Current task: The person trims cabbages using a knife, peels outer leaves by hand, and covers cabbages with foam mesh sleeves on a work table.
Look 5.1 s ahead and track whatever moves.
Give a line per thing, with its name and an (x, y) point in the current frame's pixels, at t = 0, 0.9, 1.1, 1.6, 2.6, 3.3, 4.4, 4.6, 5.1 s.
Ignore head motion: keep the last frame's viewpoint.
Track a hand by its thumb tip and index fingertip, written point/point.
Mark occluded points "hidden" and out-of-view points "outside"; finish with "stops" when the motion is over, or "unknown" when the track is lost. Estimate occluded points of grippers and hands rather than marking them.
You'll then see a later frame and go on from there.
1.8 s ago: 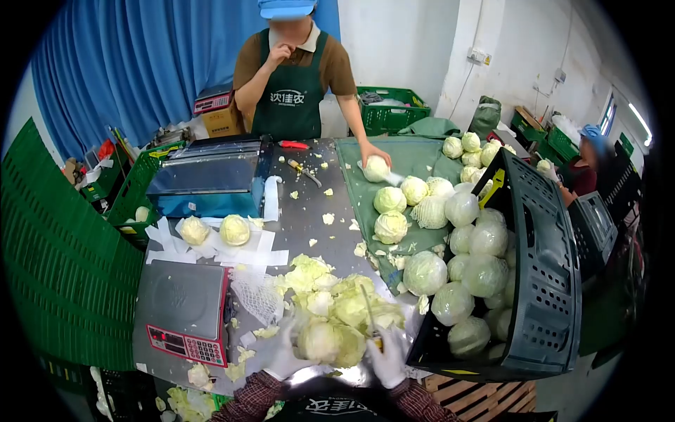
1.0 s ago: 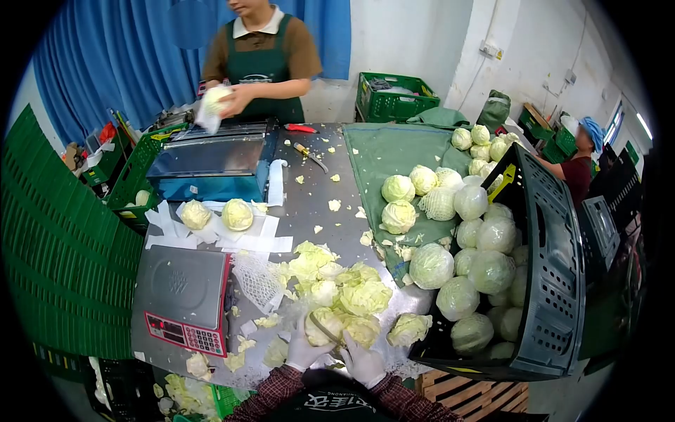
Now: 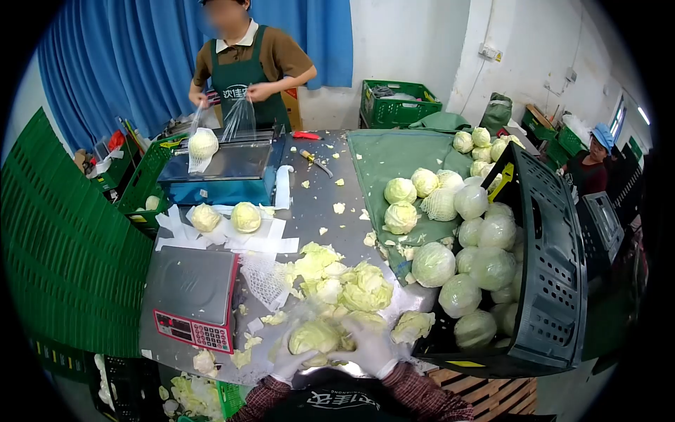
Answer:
curved knife with yellow handle: hidden (378, 308) (350, 302) (368, 295) (344, 319) (324, 324) (326, 311) (387, 294) (354, 294)
pale green cabbage: (314, 341) (290, 335) (286, 332) (266, 330) (327, 323) (324, 318) (320, 330) (295, 334) (216, 292)
left hand: (319, 353)/(299, 327) (258, 333)/(285, 310) (250, 331)/(281, 310) (241, 316)/(275, 303) (337, 346)/(313, 307) (337, 341)/(309, 309) (332, 351)/(301, 316) (303, 353)/(280, 314) (215, 300)/(201, 284)
right hand: (332, 353)/(341, 320) (368, 314)/(371, 305) (336, 340)/(343, 316) (350, 318)/(352, 312) (350, 340)/(356, 319) (347, 329)/(355, 309) (332, 331)/(340, 309) (375, 297)/(377, 290) (357, 317)/(362, 305)

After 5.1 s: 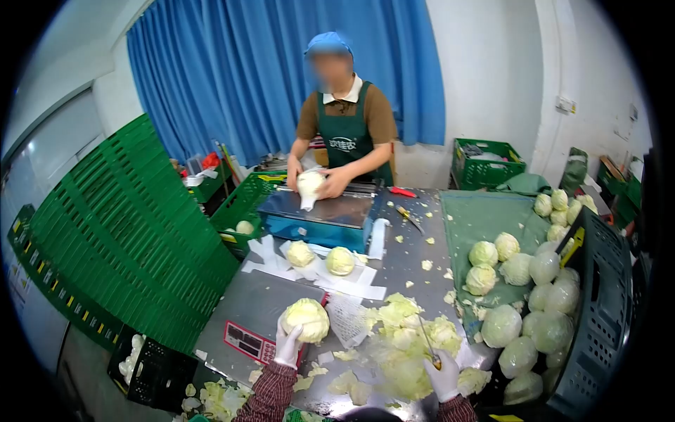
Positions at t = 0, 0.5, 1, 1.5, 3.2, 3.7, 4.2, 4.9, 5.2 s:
curved knife with yellow handle: (428, 343) (437, 354) (446, 353) (443, 358) (447, 360) hidden hidden (483, 377) (425, 375)
pale green cabbage: (306, 320) (284, 306) (286, 310) (294, 304) (401, 309) (447, 259) (469, 230) stops
pale green cabbage: (501, 326) (501, 326) (501, 326) (501, 326) (501, 326) (501, 326) (501, 326) (468, 321) (387, 364)
white foam mesh sleeve with plastic film: (501, 326) (501, 326) (501, 326) (501, 326) (501, 326) (501, 326) (501, 326) (468, 321) (387, 364)
left hand: (302, 327)/(290, 310) (285, 305)/(262, 296) (265, 289)/(245, 268) (314, 324)/(269, 298) (376, 299)/(404, 297) unknown
right hand: (425, 363)/(432, 354) (433, 368)/(440, 362) (440, 369)/(445, 359) (441, 370)/(448, 362) (436, 380)/(436, 381) unknown

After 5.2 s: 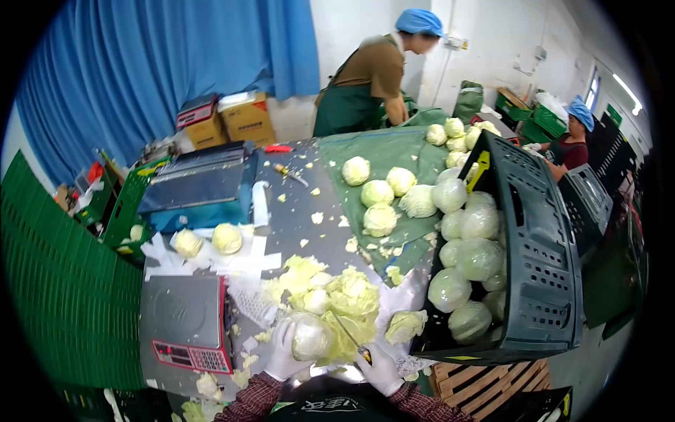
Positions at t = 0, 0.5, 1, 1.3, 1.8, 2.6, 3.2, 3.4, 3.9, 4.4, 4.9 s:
curved knife with yellow handle: (351, 337) (317, 343) (320, 338) (321, 335) (324, 330) (327, 309) (371, 290) (337, 319) (356, 270) (341, 300) (345, 345)
pale green cabbage: (307, 337) (307, 338) (302, 337) (303, 338) (302, 360) (311, 334) (314, 339) (306, 340) (294, 351) (310, 330) (313, 359)
white foam mesh sleeve with plastic film: (307, 337) (306, 337) (300, 333) (299, 336) (298, 356) (310, 355) (306, 336) (299, 340) (312, 334) (283, 299) (283, 297)
left hand: (316, 360)/(292, 322) (320, 356)/(286, 324) (319, 350)/(285, 322) (320, 353)/(286, 328) (316, 375)/(281, 352) (300, 342)/(318, 336) (279, 340)/(310, 329) (280, 342)/(299, 335) (275, 343)/(296, 329) (317, 346)/(289, 310) (327, 382)/(292, 350)
right hand: (358, 356)/(364, 347) (328, 362)/(338, 357) (326, 341)/(333, 337) (338, 346)/(344, 344) (313, 341)/(320, 325) (341, 362)/(319, 360) (365, 295)/(369, 289) (328, 345)/(340, 312) (340, 307)/(342, 302) (337, 330)/(341, 316) (333, 352)/(337, 341)

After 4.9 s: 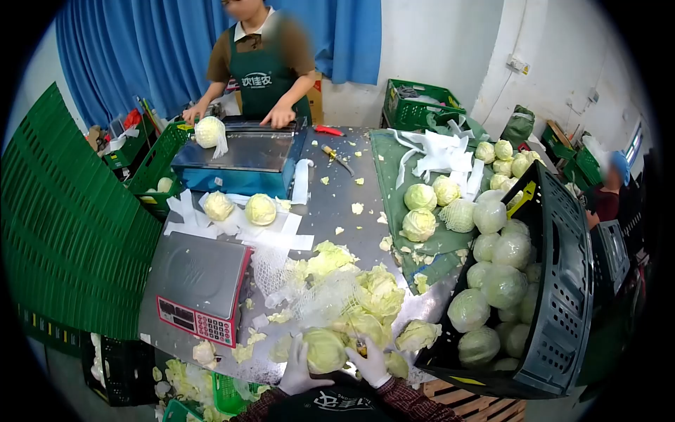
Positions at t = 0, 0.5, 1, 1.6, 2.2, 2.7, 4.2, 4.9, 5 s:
curved knife with yellow handle: (359, 343) (339, 330) (333, 322) (323, 332) (353, 325) (327, 318) (343, 304) (308, 321) (287, 310)
pale green cabbage: (323, 350) (331, 322) (330, 318) (319, 334) (309, 343) (325, 340) (315, 350) (284, 332) (289, 338)
left hand: (330, 377)/(306, 338) (334, 344)/(316, 296) (336, 342)/(314, 297) (332, 353)/(300, 318) (292, 340)/(308, 336) (331, 361)/(314, 317) (320, 375)/(296, 332) (255, 340)/(280, 322) (266, 342)/(285, 324)
right hand: (345, 348)/(352, 337) (348, 351)/(355, 343) (351, 338)/(358, 334) (333, 355)/(341, 335) (340, 334)/(354, 312) (333, 343)/(338, 320) (343, 330)/(352, 325) (307, 346)/(324, 314) (305, 335)/(317, 309)

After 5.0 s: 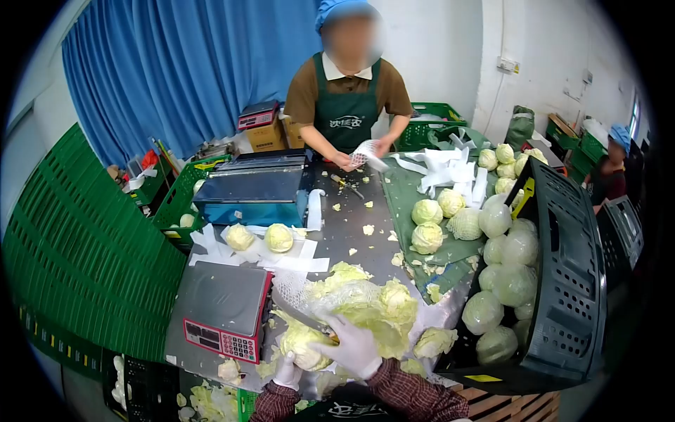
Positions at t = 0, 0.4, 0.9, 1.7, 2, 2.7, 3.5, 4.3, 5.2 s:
curved knife with yellow handle: (303, 318) (365, 344) (337, 327) (401, 306) (347, 326) (335, 341) (367, 322) (292, 352) (379, 317)
pale green cabbage: (307, 346) (320, 349) (333, 341) (339, 344) (334, 348) (336, 353) (332, 355) (307, 335) (339, 342)
left hand: (286, 351)/(304, 338) (297, 352)/(326, 342) (334, 360)/(310, 327) (352, 362)/(322, 330) (340, 370)/(320, 331) (347, 371)/(321, 340) (342, 371)/(314, 340) (294, 347)/(308, 332) (349, 368)/(318, 328)
right hand: (319, 339)/(330, 316) (352, 352)/(361, 329) (342, 352)/(350, 329) (383, 316)/(398, 296) (349, 348)/(358, 327) (351, 352)/(352, 337) (360, 347)/(375, 324) (322, 364)/(320, 337) (377, 336)/(372, 333)

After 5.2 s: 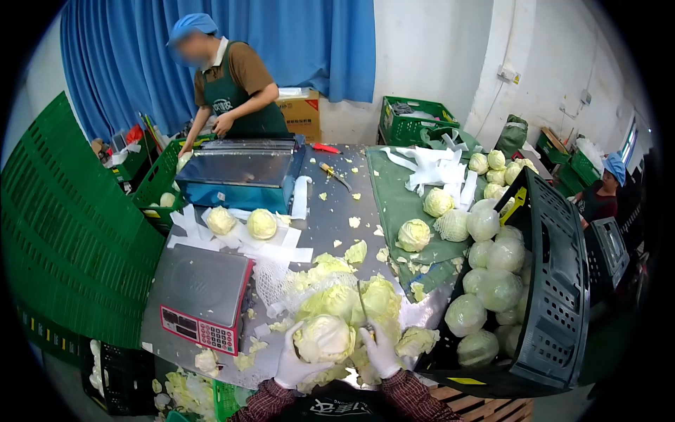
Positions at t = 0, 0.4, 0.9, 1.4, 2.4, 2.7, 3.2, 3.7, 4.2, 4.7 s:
curved knife with yellow handle: (365, 314) (336, 348) (352, 315) (324, 306) (342, 311) (367, 297) (311, 340) (352, 344) (312, 336) (382, 281)
pale green cabbage: (325, 339) (329, 341) (332, 346) (313, 348) (309, 347) (302, 359) (306, 364) (312, 367) (307, 360) (301, 362)
left hand: (335, 367)/(303, 324) (341, 360)/(311, 333) (340, 368)/(312, 337) (316, 352)/(299, 345) (308, 372)/(295, 322) (277, 368)/(297, 329) (292, 369)/(299, 329) (299, 373)/(309, 331) (279, 346)/(297, 327) (279, 355)/(304, 328)
right hand: (362, 333)/(357, 330) (347, 369)/(354, 348) (348, 342)/(373, 309) (324, 329)/(332, 324) (350, 343)/(350, 322) (374, 323)/(381, 306) (326, 377)/(325, 343) (336, 359)/(338, 356) (325, 365)/(328, 338) (379, 314)/(385, 295)

